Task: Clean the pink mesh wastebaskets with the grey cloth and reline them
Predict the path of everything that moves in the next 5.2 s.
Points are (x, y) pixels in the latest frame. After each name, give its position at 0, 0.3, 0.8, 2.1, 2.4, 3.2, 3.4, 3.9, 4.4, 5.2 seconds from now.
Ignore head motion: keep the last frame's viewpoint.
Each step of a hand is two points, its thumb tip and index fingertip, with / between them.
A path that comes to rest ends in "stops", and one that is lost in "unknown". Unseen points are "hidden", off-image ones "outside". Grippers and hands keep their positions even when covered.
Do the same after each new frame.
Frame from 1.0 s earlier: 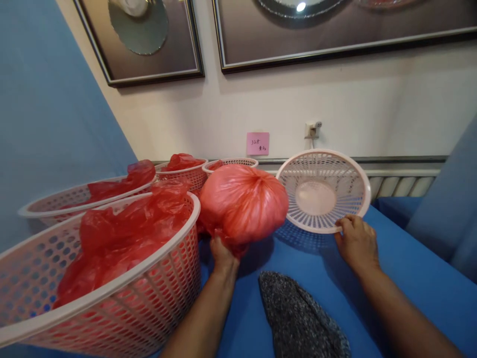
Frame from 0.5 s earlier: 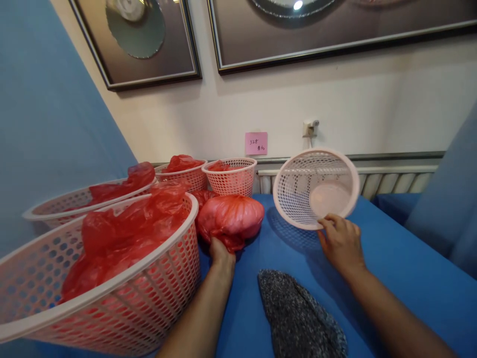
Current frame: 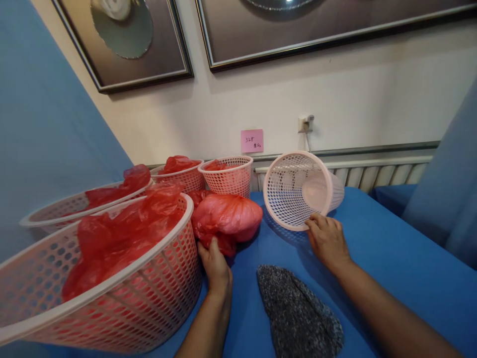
empty pink mesh wastebasket: (302, 191) (300, 192) (298, 196) (304, 194) (309, 196) (310, 198) (310, 200) (301, 201) stops
grey speckled cloth: (297, 313) (297, 313) (297, 313) (297, 313) (292, 318) (295, 205) (291, 205) (350, 208) (332, 199) (347, 203)
right hand: (310, 228)/(305, 223) (311, 228)/(307, 225) (308, 233)/(302, 231) (300, 265)/(298, 265) (283, 334)/(285, 287) (291, 228)/(289, 209) (294, 232)/(283, 217) (345, 218)/(346, 199) (333, 222)/(326, 205) (344, 217)/(343, 200)

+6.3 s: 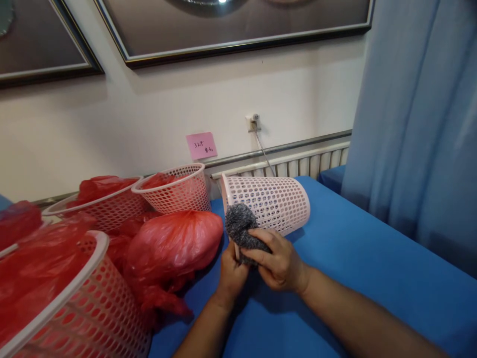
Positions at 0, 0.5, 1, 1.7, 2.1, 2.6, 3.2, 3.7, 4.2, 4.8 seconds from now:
empty pink mesh wastebasket: (265, 207) (257, 208) (256, 210) (254, 210) (256, 209) (258, 208) (258, 210) (256, 208) (265, 206) (264, 207)
grey speckled cloth: (244, 230) (268, 206) (301, 214) (294, 209) (277, 211) (252, 221) (271, 207) (297, 211) (252, 226) (253, 225)
left hand: (255, 249)/(253, 234) (258, 252)/(262, 243) (258, 251)/(265, 240) (259, 256)/(265, 240) (251, 246)/(251, 232) (259, 256)/(264, 246) (259, 257)/(268, 247) (253, 246)/(254, 235) (257, 256)/(262, 249) unknown
right hand: (263, 259)/(243, 249) (277, 233)/(269, 210) (301, 212)/(302, 194) (296, 215)/(293, 196) (284, 228)/(275, 213) (266, 246)/(253, 229) (278, 233)/(267, 213) (298, 213)/(296, 198) (266, 252)/(249, 236) (268, 251)/(252, 235)

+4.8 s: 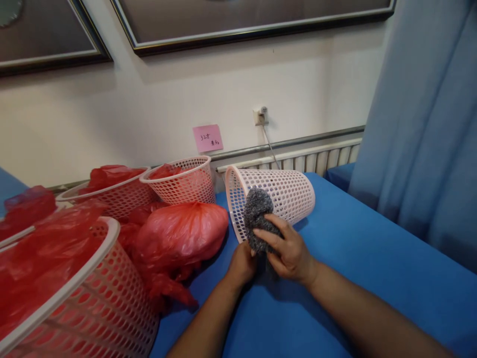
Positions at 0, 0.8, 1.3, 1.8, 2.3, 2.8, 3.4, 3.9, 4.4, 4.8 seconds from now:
empty pink mesh wastebasket: (270, 201) (269, 202) (267, 202) (263, 202) (268, 201) (268, 202) (265, 201) (262, 202) (267, 200) (261, 205)
grey speckled cloth: (259, 218) (273, 210) (257, 221) (297, 204) (285, 207) (261, 220) (263, 218) (305, 212) (263, 219) (304, 210)
right hand: (274, 244)/(259, 227) (284, 233)/(273, 216) (270, 245)/(258, 226) (299, 212)/(296, 194) (290, 224)/(281, 208) (272, 248)/(256, 234) (276, 242)/(262, 227) (308, 206)/(308, 194) (276, 242)/(265, 225) (306, 206)/(308, 189)

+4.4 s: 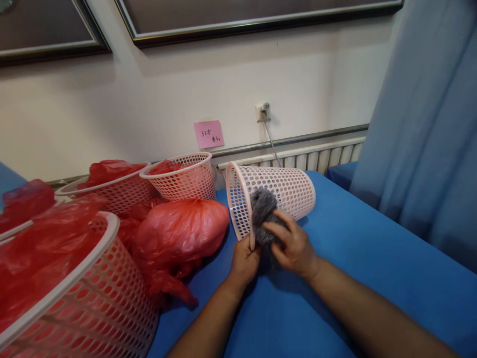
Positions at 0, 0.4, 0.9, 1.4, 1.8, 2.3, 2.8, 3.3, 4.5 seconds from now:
grey speckled cloth: (265, 216) (306, 208) (290, 207) (258, 221) (308, 208) (293, 208) (302, 203) (310, 209) (264, 220)
left hand: (266, 243)/(269, 237) (266, 243)/(272, 233) (259, 233)/(260, 224) (269, 243)/(269, 239) (268, 238)/(271, 230) (257, 233)/(260, 226) (265, 241)/(268, 236) (268, 242)/(272, 234) (268, 247)/(274, 243)
right hand: (278, 239)/(266, 222) (308, 204)/(310, 187) (295, 217)/(290, 200) (268, 253)/(251, 240) (310, 203)/(310, 188) (296, 213)/(294, 197) (298, 208)/(298, 189) (310, 205)/(313, 186) (269, 252)/(253, 236)

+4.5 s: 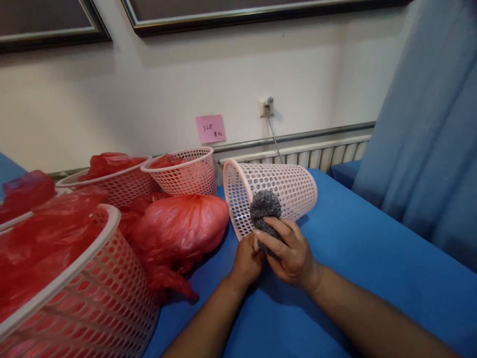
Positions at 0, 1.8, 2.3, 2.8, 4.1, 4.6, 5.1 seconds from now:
grey speckled cloth: (266, 217) (305, 205) (303, 208) (264, 223) (299, 206) (305, 207) (265, 224)
left hand: (269, 244)/(275, 240) (265, 245)/(274, 234) (260, 240)/(264, 229) unknown
right hand: (270, 249)/(255, 233) (306, 206)/(306, 189) (305, 206)/(304, 190) (272, 251)/(258, 232) (300, 210)/(302, 190) (308, 204)/(309, 187) (272, 250)/(258, 231)

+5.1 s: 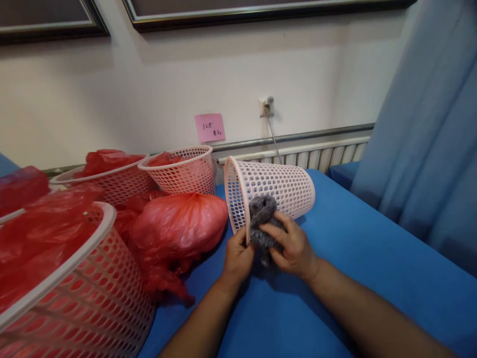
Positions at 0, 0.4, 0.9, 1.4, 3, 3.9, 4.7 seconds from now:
grey speckled cloth: (264, 223) (302, 209) (298, 208) (259, 227) stops
right hand: (270, 249)/(256, 230) (302, 206)/(305, 187) (301, 208)/(302, 190) (267, 254)/(252, 236) (267, 256)/(251, 238) (267, 252)/(251, 234) (268, 251)/(255, 230)

